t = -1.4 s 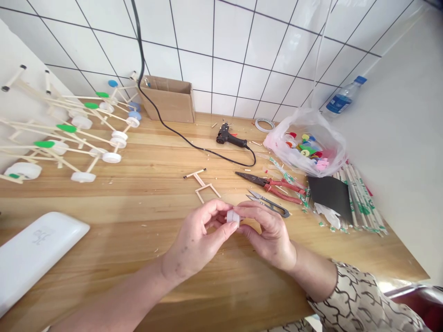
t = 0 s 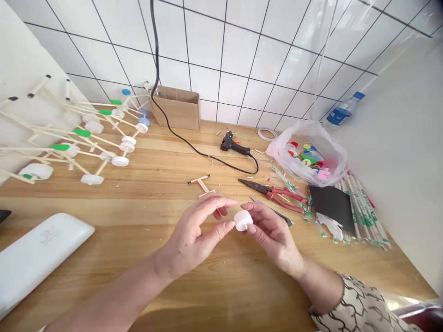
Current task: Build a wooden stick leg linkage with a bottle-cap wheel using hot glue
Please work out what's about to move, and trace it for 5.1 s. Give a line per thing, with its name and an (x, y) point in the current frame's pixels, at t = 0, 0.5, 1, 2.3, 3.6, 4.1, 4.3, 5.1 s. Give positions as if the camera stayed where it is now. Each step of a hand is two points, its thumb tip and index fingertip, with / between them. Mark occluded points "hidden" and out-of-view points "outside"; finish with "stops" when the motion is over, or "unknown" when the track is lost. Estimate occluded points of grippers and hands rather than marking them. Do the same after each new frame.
white bottle-cap wheel: (243, 220) (237, 233) (236, 232) (240, 232) (240, 226) (242, 228) stops
left hand: (232, 222)/(237, 207) (245, 246)/(249, 226) (239, 235)/(245, 235) (237, 234)/(247, 226) (238, 230)/(248, 219) (235, 232)/(248, 221) (236, 233)/(249, 221) (237, 236)/(248, 224)
right hand: (248, 227)/(242, 209) (247, 236)/(236, 211) (239, 238)/(234, 219) (246, 238)/(234, 216) (247, 234)/(234, 210) (244, 234)/(234, 211) stops

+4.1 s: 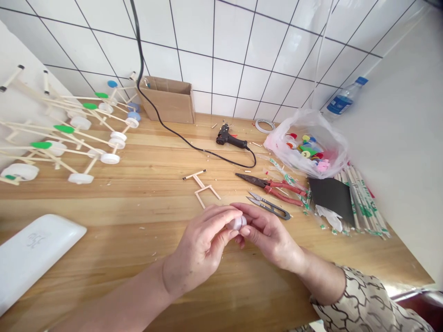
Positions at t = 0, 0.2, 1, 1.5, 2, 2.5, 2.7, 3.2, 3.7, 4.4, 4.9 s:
right hand: (241, 230)/(230, 207) (240, 231)/(229, 209) (242, 233)/(231, 210) (241, 229)/(233, 212) (241, 228)/(240, 216) (241, 230)/(240, 221) (241, 231)/(240, 220) (241, 227)/(239, 216) (241, 227)/(238, 215) (240, 231)/(237, 219) (238, 229)/(237, 220)

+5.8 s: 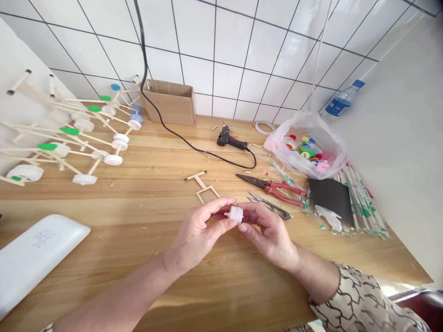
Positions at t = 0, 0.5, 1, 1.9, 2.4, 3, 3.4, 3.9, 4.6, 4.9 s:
white bottle-cap wheel: (236, 215) (235, 214) (234, 221) (231, 216) (226, 216) (225, 216) (227, 213) (229, 214) stops
wooden stick fork frame with T handle: (204, 186) (204, 186) (204, 186) (203, 188) (204, 187) (206, 189) (210, 188) (214, 193) stops
left hand: (236, 217)/(238, 205) (233, 213)/(235, 206) (230, 211)/(233, 201) (197, 192)/(200, 195) (202, 191)/(201, 197) (204, 196)/(205, 202) (208, 194)/(206, 199) (212, 199)/(210, 206) stops
right hand: (239, 227)/(235, 210) (242, 224)/(236, 210) (245, 221)/(238, 207) (233, 220)/(233, 214) (228, 219)/(228, 214) (225, 221)/(225, 215) (230, 220)/(228, 214) (234, 221)/(233, 214) stops

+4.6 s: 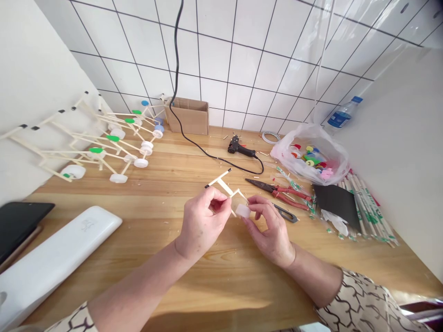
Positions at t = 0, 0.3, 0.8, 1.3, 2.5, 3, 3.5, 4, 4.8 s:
white bottle-cap wheel: (243, 211) (244, 210) (246, 209) (248, 207) (250, 209) (249, 213) (247, 217) stops
wooden stick fork frame with T handle: (230, 193) (231, 192) (233, 190) (234, 191) (237, 194) (235, 193) (231, 197) (227, 202) (218, 192)
left hand: (228, 200)/(226, 205) (229, 199)/(228, 204) (236, 203)/(233, 203) (238, 206)/(231, 203) (247, 211)/(241, 194) (244, 216)/(245, 192) (242, 223)/(246, 197) (242, 229)/(244, 200) (236, 207)/(230, 195)
right hand: (247, 218)/(247, 211) (248, 216)/(248, 211) (252, 215)/(252, 210) (253, 214)/(254, 210) (254, 216)/(254, 211) (253, 220)/(253, 213) (252, 224)/(251, 215) (253, 227)/(252, 217) (254, 221)/(246, 210)

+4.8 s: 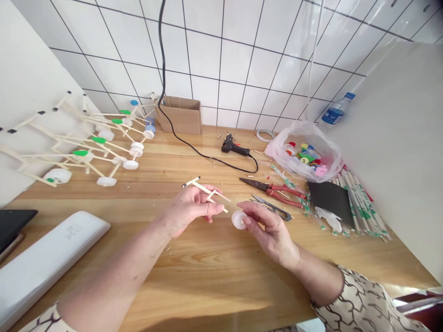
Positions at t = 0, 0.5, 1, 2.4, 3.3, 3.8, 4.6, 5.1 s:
wooden stick fork frame with T handle: (210, 193) (209, 196) (209, 196) (209, 197) (209, 197) (210, 196) (220, 204) (224, 207)
left hand: (227, 208)/(222, 195) (226, 205)/(218, 205) (226, 205)/(218, 205) (226, 207)/(218, 203) (226, 208)/(219, 203) (225, 207)/(219, 201) (234, 227)/(235, 199) (239, 229)/(238, 203)
right hand: (246, 221)/(239, 210) (244, 215)/(234, 211) (245, 233)/(237, 220) (238, 225)/(234, 215) (239, 226)/(234, 217) (246, 214)/(241, 211) (249, 221)/(243, 209) (252, 221)/(244, 209)

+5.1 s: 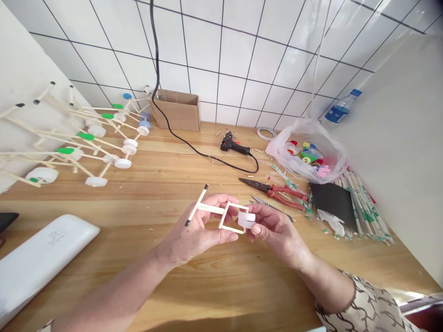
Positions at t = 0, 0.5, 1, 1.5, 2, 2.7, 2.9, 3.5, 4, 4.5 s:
left hand: (239, 236)/(237, 206) (241, 236)/(239, 209) (242, 236)/(238, 207) (243, 238)/(239, 208) (239, 239)/(239, 209) (239, 241)/(238, 208) (237, 242)/(239, 206) (235, 246)/(239, 211) (239, 252)/(242, 216) (240, 247)/(243, 212)
right hand: (253, 228)/(244, 214) (255, 226)/(245, 213) (255, 226)/(246, 214) (255, 226)/(247, 214) (253, 234)/(247, 210) (241, 241)/(249, 214) (240, 241)/(248, 216) stops

